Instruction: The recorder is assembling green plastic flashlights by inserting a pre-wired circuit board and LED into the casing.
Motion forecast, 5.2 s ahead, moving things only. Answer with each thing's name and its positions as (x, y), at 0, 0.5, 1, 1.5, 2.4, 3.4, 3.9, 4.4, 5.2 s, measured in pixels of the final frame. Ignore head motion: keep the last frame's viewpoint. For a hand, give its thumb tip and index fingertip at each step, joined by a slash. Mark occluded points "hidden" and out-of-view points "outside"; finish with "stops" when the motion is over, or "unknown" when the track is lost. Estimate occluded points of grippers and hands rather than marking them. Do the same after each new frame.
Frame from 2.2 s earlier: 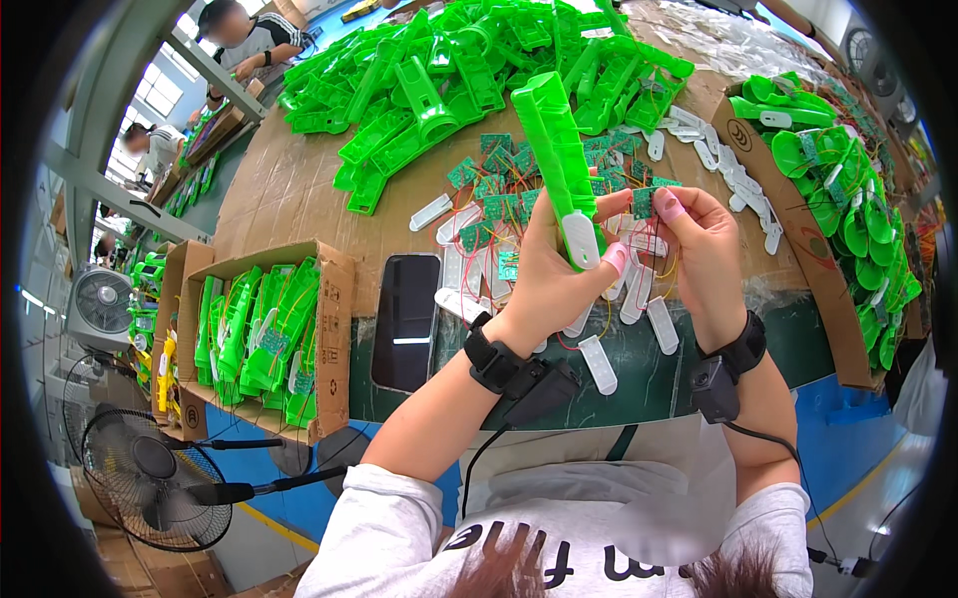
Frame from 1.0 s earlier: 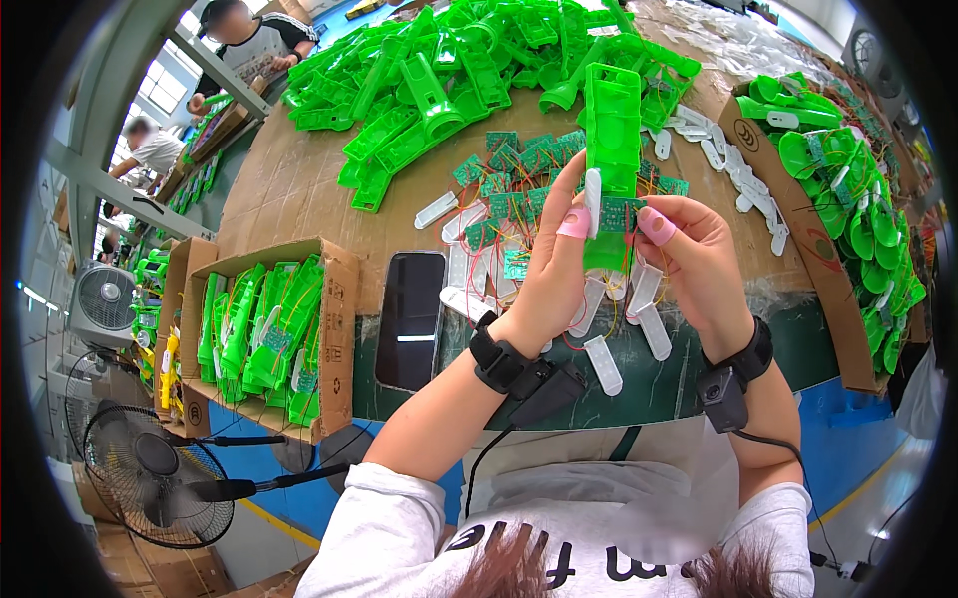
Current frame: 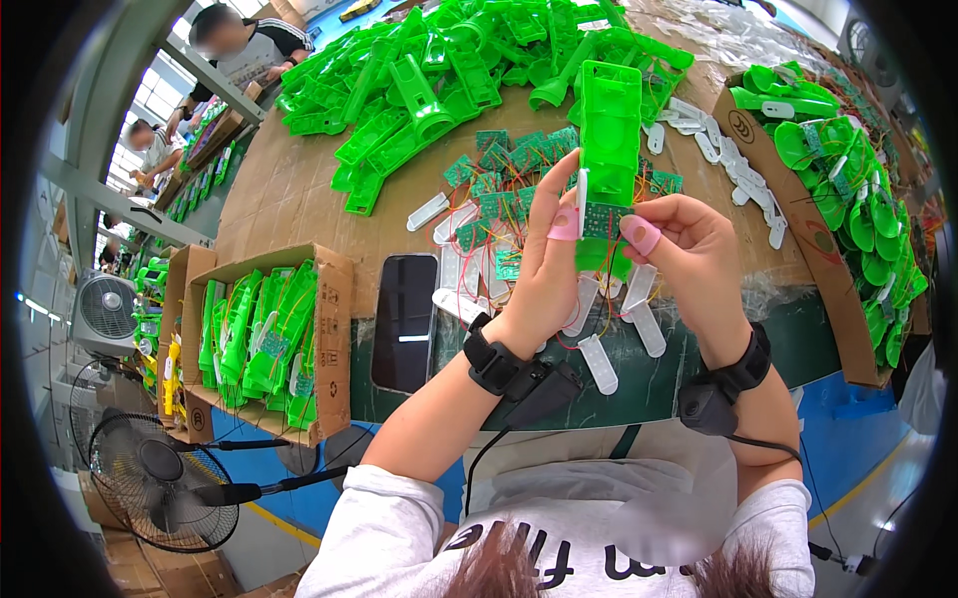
green flashlight casing with white side piece: (609, 164) (607, 163) (617, 170) (615, 169) (642, 166) (624, 159) (616, 164) (616, 160) (438, 182)
green circuit board with wired white LED: (606, 221) (605, 220) (607, 229) (601, 230) (617, 227) (613, 219) (600, 232) (614, 220) (486, 200)
left hand: (571, 202)/(573, 154) (603, 222)/(574, 150) (612, 232)/(585, 158) (606, 224)/(605, 184) (621, 242)/(618, 177) (615, 234)/(606, 175) (617, 235)/(605, 187) (603, 217)/(603, 173) (422, 185)/(415, 154)
right hand: (630, 224)/(629, 213) (632, 220)/(622, 204) (633, 230)/(617, 218) (626, 233)/(620, 214) (634, 227)/(630, 192) (639, 227)/(628, 185) (633, 235)/(621, 200) (646, 219)/(624, 188) (652, 250)/(620, 187)

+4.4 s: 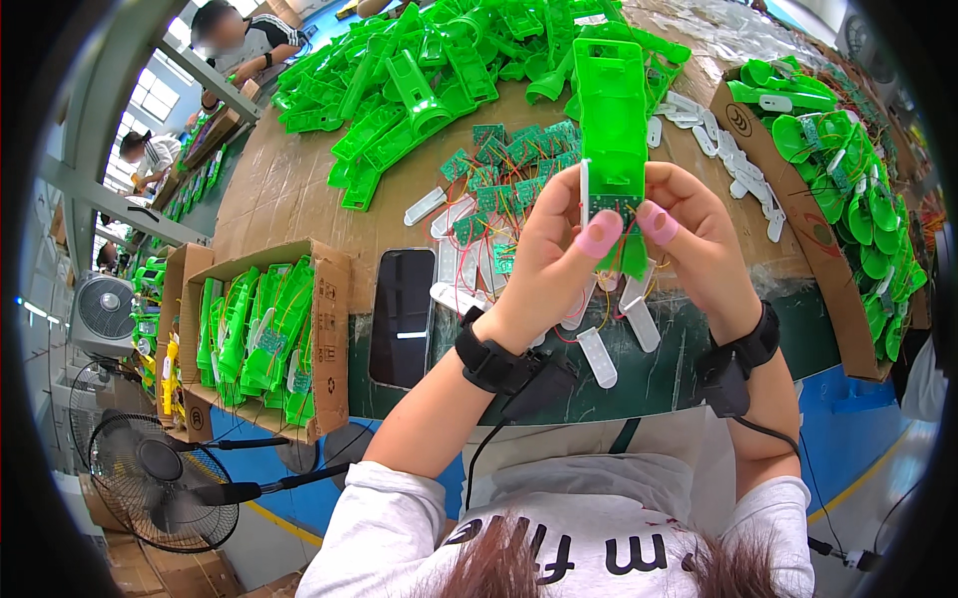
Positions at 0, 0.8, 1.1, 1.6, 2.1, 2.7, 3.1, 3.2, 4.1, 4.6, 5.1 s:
green flashlight casing with white side piece: (614, 152) (436, 176) (549, 190) (607, 226) (607, 225) (624, 239) (630, 234) (633, 233) (232, 321) (286, 324) (286, 324)
green circuit board with wired white LED: (612, 212) (483, 193) (569, 230) hidden hidden hidden hidden hidden (239, 345) (275, 341) (275, 341)
left hand: (600, 209)/(601, 165) (419, 178)/(412, 148) (523, 175)/(552, 150) (607, 241)/(623, 182) (612, 242)/(624, 184) (630, 268)/(632, 192) (649, 269)/(622, 172) (654, 272)/(639, 185) (220, 310)/(222, 274) (520, 156)/(532, 196) (512, 163)/(509, 197)
right hand: (644, 211)/(622, 180) (650, 241)/(617, 179) (750, 174)/(697, 124) (704, 158)/(683, 181) (707, 163)/(677, 159) (679, 166)/(662, 158) (684, 161)/(665, 155) (689, 158)/(668, 154) (688, 152)/(660, 156) (660, 160)/(652, 164) (606, 113)/(586, 94)

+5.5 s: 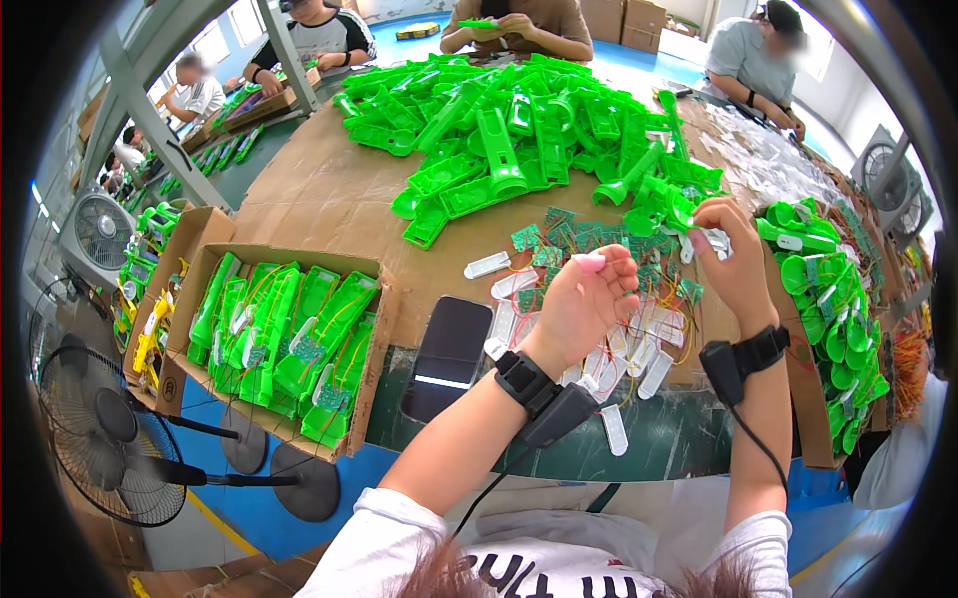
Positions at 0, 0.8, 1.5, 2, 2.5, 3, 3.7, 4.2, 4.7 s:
green flashlight casing: (671, 209) (611, 271) (620, 276) (642, 286) (631, 285) (590, 263) (601, 252) stops
white oval plastic piece: hidden (742, 279) (681, 291) (653, 312) (640, 302) (588, 270) (614, 297) stops
green circuit board with wired white LED: hidden (704, 295) hidden hidden hidden (693, 289) (676, 299) (677, 297) (682, 291)
left hand: (597, 257)/(617, 260) (610, 267)/(626, 281) (619, 275)/(626, 246) (643, 300)/(627, 240) (634, 290)/(631, 249) (627, 284)/(606, 244) (660, 315)/(627, 240) (656, 312)/(631, 255) (657, 314)/(631, 251)
right hand: (694, 237)/(698, 224) (743, 293)/(748, 279) (694, 292)/(692, 272) (658, 319)/(661, 295) (685, 298)/(677, 275) (696, 291)/(705, 275) (686, 303)/(683, 282) (687, 302)/(687, 284) (691, 295)/(692, 281)

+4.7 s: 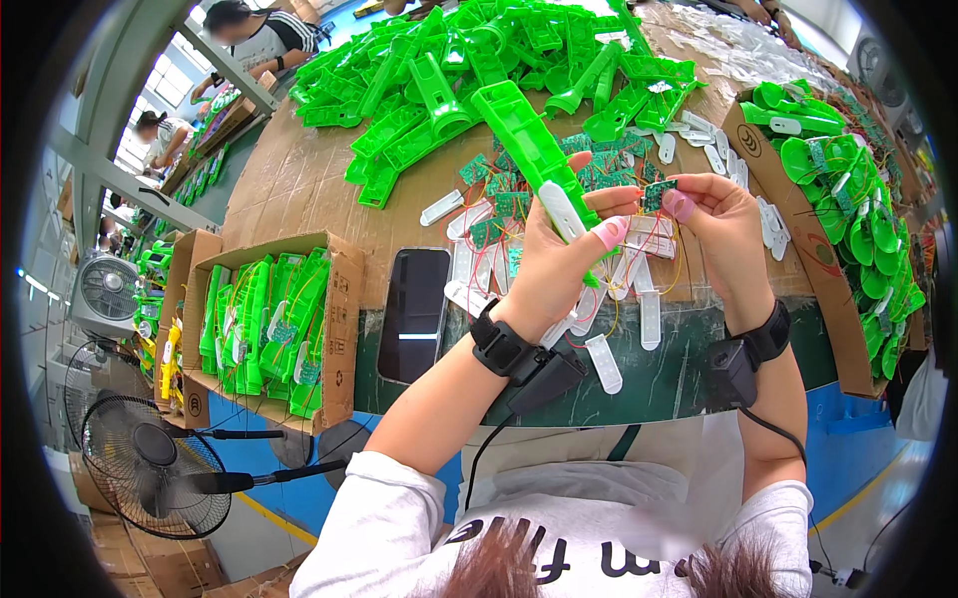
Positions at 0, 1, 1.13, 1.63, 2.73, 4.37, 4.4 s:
green flashlight casing: (543, 173) (600, 175) (632, 164) (633, 161) (635, 168) (679, 171) (675, 171)
white oval plastic piece: (561, 212) (598, 193) (609, 187) (606, 193) (601, 207) (625, 215) (626, 211)
green circuit board with wired white LED: (659, 194) (630, 214) (631, 210) (630, 213) (622, 223) hidden hidden
left hand: (622, 224)/(583, 159) (597, 203)/(601, 160) (604, 197)/(606, 152) (629, 224)/(610, 154) (621, 220)/(624, 180) (629, 243)/(634, 184) (632, 242)/(635, 184)
right hand: (669, 197)/(670, 181) (653, 210)/(642, 201) (655, 212)/(645, 201) (649, 219)/(642, 204) (639, 227)/(635, 210) (652, 225)/(656, 179) (654, 222)/(655, 178)

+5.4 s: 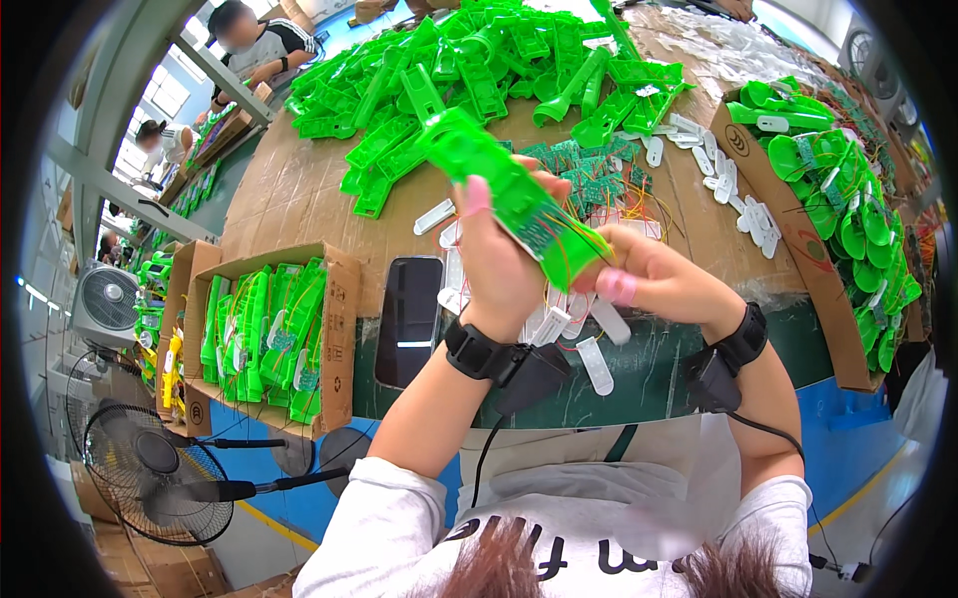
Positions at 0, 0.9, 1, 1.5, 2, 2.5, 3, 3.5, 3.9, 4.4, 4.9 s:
green flashlight casing: (512, 197) (587, 221) (592, 223) (617, 243) (617, 265) (635, 232) (583, 233) (257, 327) (271, 317) stops
white oval plastic piece: hidden (578, 252) (583, 259) (595, 286) (605, 315) (611, 274) hidden hidden hidden hidden hidden
green circuit board with wired white LED: (537, 232) hidden hidden hidden hidden hidden (582, 267) (258, 350) (257, 334) stops
left hand: (474, 177)/(530, 165) (586, 220)/(607, 185) (596, 225)/(615, 184) (617, 261)/(600, 179) (629, 289)/(579, 156) (631, 252)/(633, 203) (581, 238)/(598, 196) (227, 301)/(211, 274) (527, 216)/(531, 254) (539, 209)/(536, 236) (541, 197)/(592, 171)
right hand: (607, 267)/(581, 239) (688, 178)/(657, 170) (687, 178)/(655, 172) (668, 177)/(658, 164) (665, 185)/(649, 175) (686, 170)/(677, 167) (697, 168)/(678, 167) (668, 173)/(651, 173) (663, 176)/(663, 167) (625, 133)/(609, 121) (657, 140)/(647, 128)

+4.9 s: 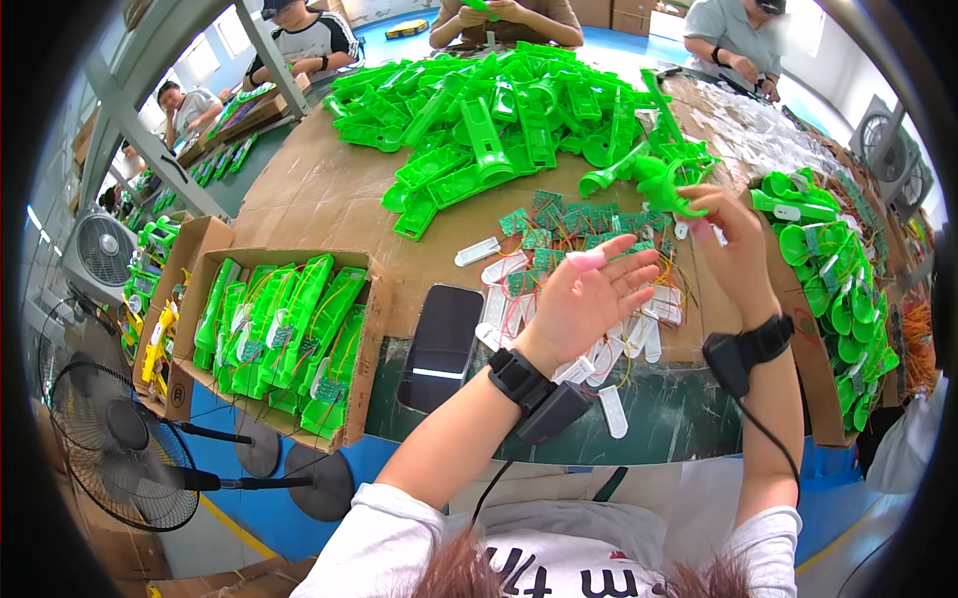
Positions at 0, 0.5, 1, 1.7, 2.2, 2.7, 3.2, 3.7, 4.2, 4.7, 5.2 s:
green flashlight casing: (666, 187) (677, 187) (592, 243) (604, 260) (617, 263) (635, 273) (614, 265) (608, 272) (602, 266) (588, 260) (593, 244)
green flashlight casing: (647, 167) (635, 135) (639, 143) stops
white oval plastic piece: hidden hidden hidden (697, 258) (647, 296) (643, 301) (626, 290) (596, 271) (581, 265) (569, 267) (595, 297)
green circuit board with wired white LED: hidden hidden hidden hidden hidden hidden hidden hidden (682, 250) (761, 265) (659, 294)
left hand: (597, 255)/(640, 239) (587, 245)/(628, 232) (593, 248)/(620, 244) (604, 262)/(589, 216) (622, 276)/(602, 221) (635, 297)/(615, 226) (628, 276)/(627, 245) (581, 266)/(630, 252) (613, 292)/(624, 241) (611, 282)/(602, 224) (646, 308)/(617, 255)
right hand: (697, 220)/(691, 209) (694, 227)/(691, 213) (667, 290)/(652, 277) (713, 262)/(714, 242) (659, 296)/(648, 277) (650, 300)/(645, 287) (681, 285)/(661, 275) (684, 261)/(688, 242) (685, 262)/(686, 243) (782, 269)/(765, 245) (677, 289)/(673, 266)

